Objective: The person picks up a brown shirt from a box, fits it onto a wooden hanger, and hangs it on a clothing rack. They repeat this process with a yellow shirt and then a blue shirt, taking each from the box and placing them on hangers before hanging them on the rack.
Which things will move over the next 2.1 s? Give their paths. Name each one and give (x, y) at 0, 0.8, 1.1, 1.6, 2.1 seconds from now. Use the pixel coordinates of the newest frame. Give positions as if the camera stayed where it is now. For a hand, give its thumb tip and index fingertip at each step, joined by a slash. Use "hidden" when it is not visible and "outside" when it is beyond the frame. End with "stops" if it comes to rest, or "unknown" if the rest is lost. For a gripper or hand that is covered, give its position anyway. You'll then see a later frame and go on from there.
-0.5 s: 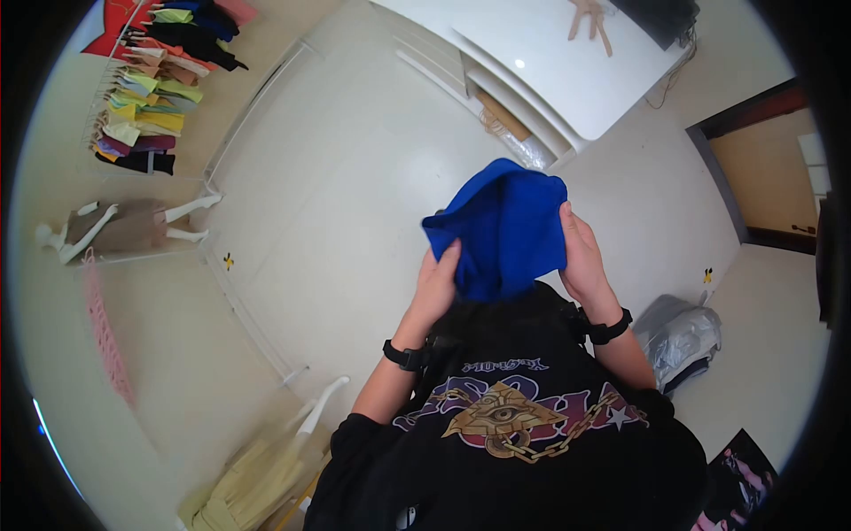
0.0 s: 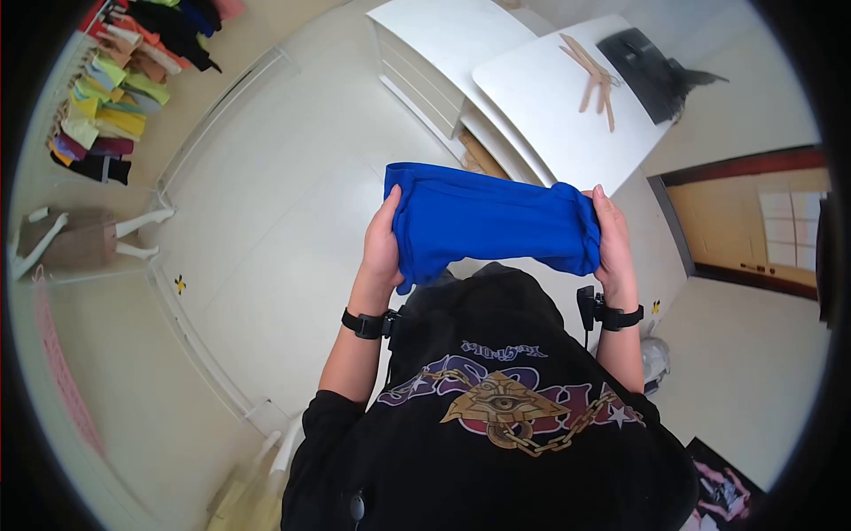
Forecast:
blue shirt: (489, 223) (428, 108) (491, 53) (515, 29) outside
left hand: (393, 189)/(428, 186) (391, 137)/(364, 128) (471, 57)/(474, 67) outside outside
right hand: (599, 188)/(574, 195) (433, 67)/(417, 59) (501, 39)/(487, 30) (632, 111)/(630, 104) outside

